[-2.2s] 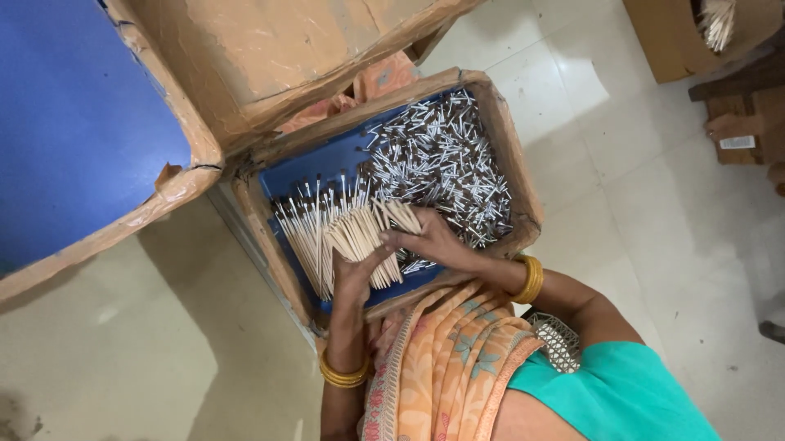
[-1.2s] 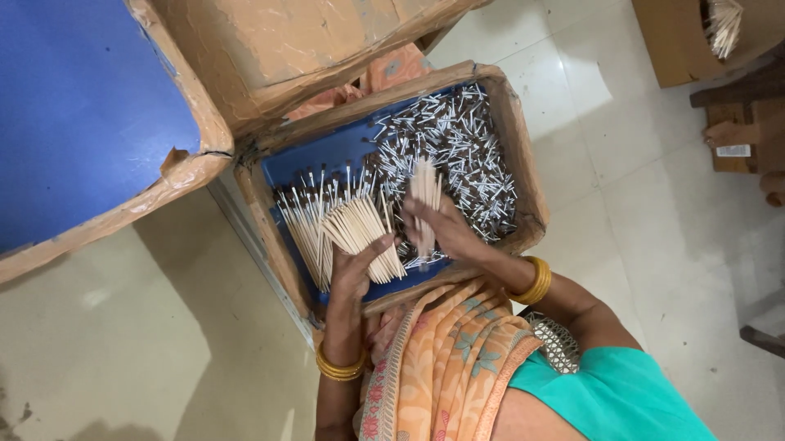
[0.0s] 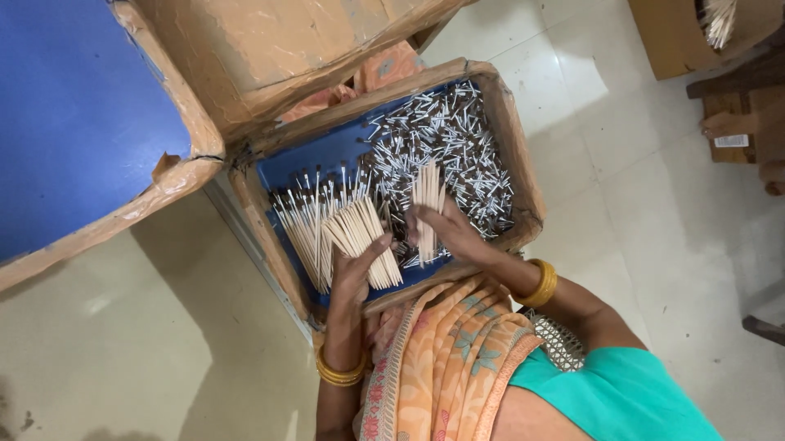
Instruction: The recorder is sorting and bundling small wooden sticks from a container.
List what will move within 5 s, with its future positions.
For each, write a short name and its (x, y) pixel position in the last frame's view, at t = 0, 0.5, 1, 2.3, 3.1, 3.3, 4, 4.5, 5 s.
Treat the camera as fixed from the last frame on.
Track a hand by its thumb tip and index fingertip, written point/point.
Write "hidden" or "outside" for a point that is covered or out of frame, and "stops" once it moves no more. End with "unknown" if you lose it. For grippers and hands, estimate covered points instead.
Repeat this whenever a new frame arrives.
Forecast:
flat fanned bunch of wooden sticks: (363, 243) (368, 244) (364, 241) (346, 236) (358, 238) (353, 236) (353, 240) stops
round bundle of wooden sticks: (428, 211) (414, 219) (417, 240) (410, 217) (409, 268) stops
left hand: (386, 239)/(376, 224) (391, 244)/(378, 221) (384, 240)/(375, 225) (336, 246)/(337, 223) (379, 244)/(370, 226) (376, 244)/(365, 229) (377, 246)/(369, 230) (380, 245)/(370, 228) (378, 243)/(366, 224)
right hand: (417, 203)/(411, 218) (391, 229)/(395, 230) (413, 245)/(405, 229) (411, 230)/(401, 215) (413, 283)/(384, 258) (412, 278)/(384, 255) (411, 258)/(384, 254) stops

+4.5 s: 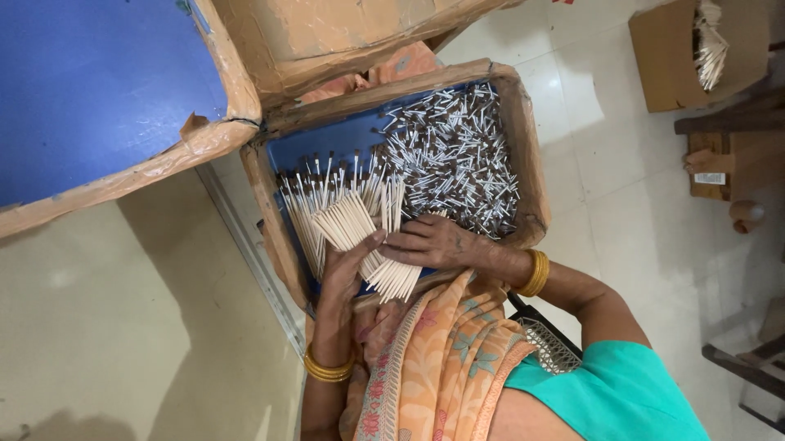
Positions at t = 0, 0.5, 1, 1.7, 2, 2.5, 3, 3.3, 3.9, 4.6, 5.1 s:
flat fanned bunch of wooden sticks: (350, 233) (349, 231) (353, 233) (358, 233) (365, 238) (372, 242) (370, 242) (366, 241) (362, 236) (369, 244) (359, 240)
round bundle of wooden sticks: (407, 258) (408, 257) (429, 247) (415, 259) (419, 218) (420, 217) (412, 223) (437, 212) (423, 264) (422, 220) (419, 264)
left hand: (379, 237)/(370, 220) (377, 235)/(367, 215) (378, 233)/(368, 216) (380, 236)/(369, 219) (390, 239)/(374, 217) (390, 242)/(374, 224) (395, 242)/(384, 225) (379, 240)/(338, 243) (380, 243)/(375, 225) (394, 240)/(381, 220) (381, 239)/(372, 222)
right hand: (410, 253)/(384, 247) (410, 251)/(385, 243) (407, 229)/(406, 226) (408, 260)/(392, 247) (397, 234)/(402, 218) (396, 227)/(397, 210) (396, 231)/(396, 232) (422, 214)/(421, 199) (415, 264)/(390, 250) (403, 228)/(404, 225) (409, 255)/(394, 250)

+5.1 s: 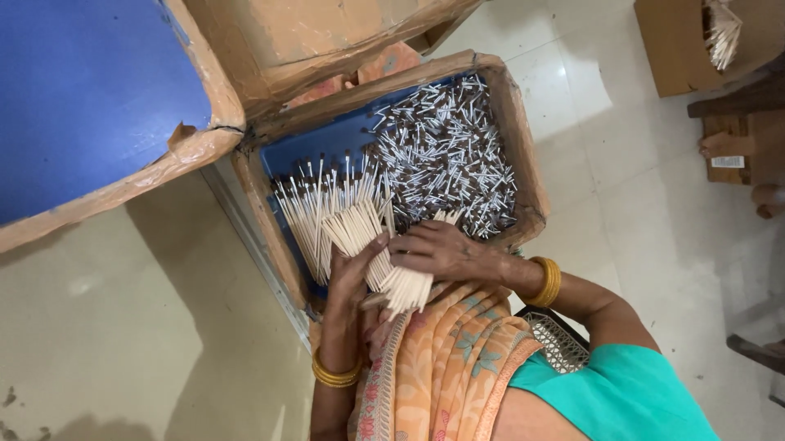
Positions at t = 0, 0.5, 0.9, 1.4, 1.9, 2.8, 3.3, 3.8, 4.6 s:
round bundle of wooden sticks: (420, 263) (432, 203) (417, 248) (416, 257) (426, 255) (413, 248) (416, 219) (420, 232) (420, 247)
left hand: (381, 239)/(372, 224) (387, 239)/(374, 226) (384, 238)/(374, 220) (379, 236)/(373, 221) (381, 235)/(375, 219) (381, 236)/(375, 222) (392, 244)/(384, 224) (384, 250)/(385, 229) (389, 248)/(388, 215)
right hand: (409, 254)/(393, 251) (414, 209)/(412, 206) (409, 259)/(403, 236) (424, 267)/(394, 252) (405, 245)/(409, 232) (406, 264)/(401, 240) (401, 235)/(402, 226) (408, 250)/(409, 226) (401, 250)/(409, 225)

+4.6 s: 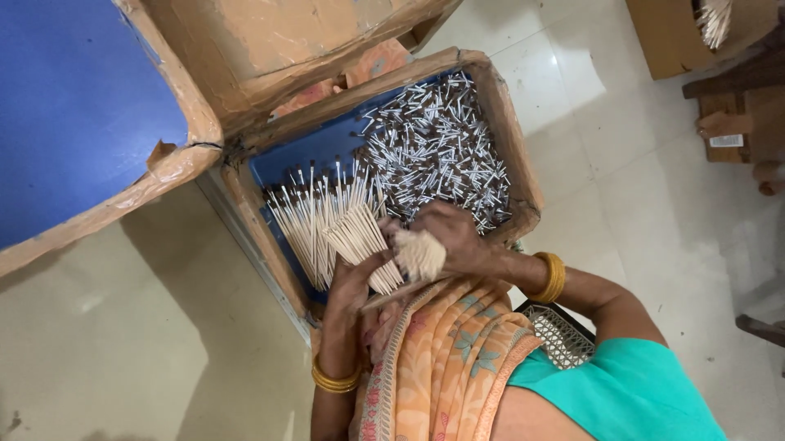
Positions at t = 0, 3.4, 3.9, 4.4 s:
flat fanned bunch of wooden sticks: (363, 247) hidden hidden (334, 229)
round bundle of wooden sticks: (421, 251) outside (518, 110) (396, 210)
right hand: (402, 256)/(408, 230) outside (482, 153)/(469, 133) (384, 235)/(371, 218)

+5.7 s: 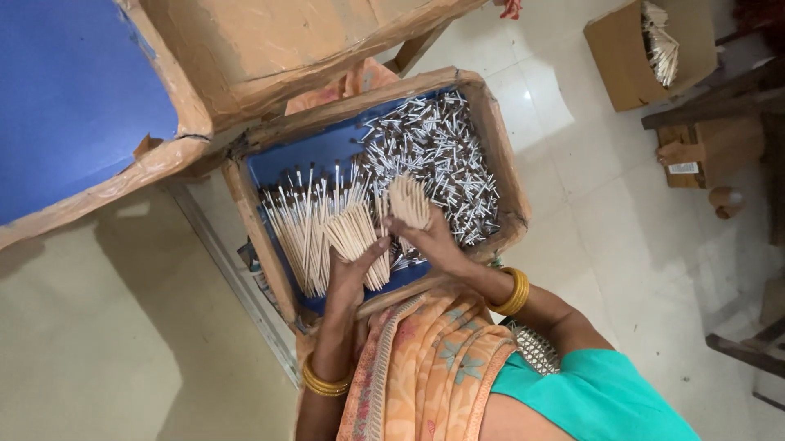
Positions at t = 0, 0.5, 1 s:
flat fanned bunch of wooden sticks: (358, 244) (353, 240) (346, 257)
round bundle of wooden sticks: (410, 211) (404, 263) (414, 263)
left hand: (385, 241)/(367, 223) (375, 239)/(371, 229) (369, 252)/(367, 234)
right hand: (390, 224)/(392, 224) (403, 265)/(378, 255) (403, 265)/(387, 259)

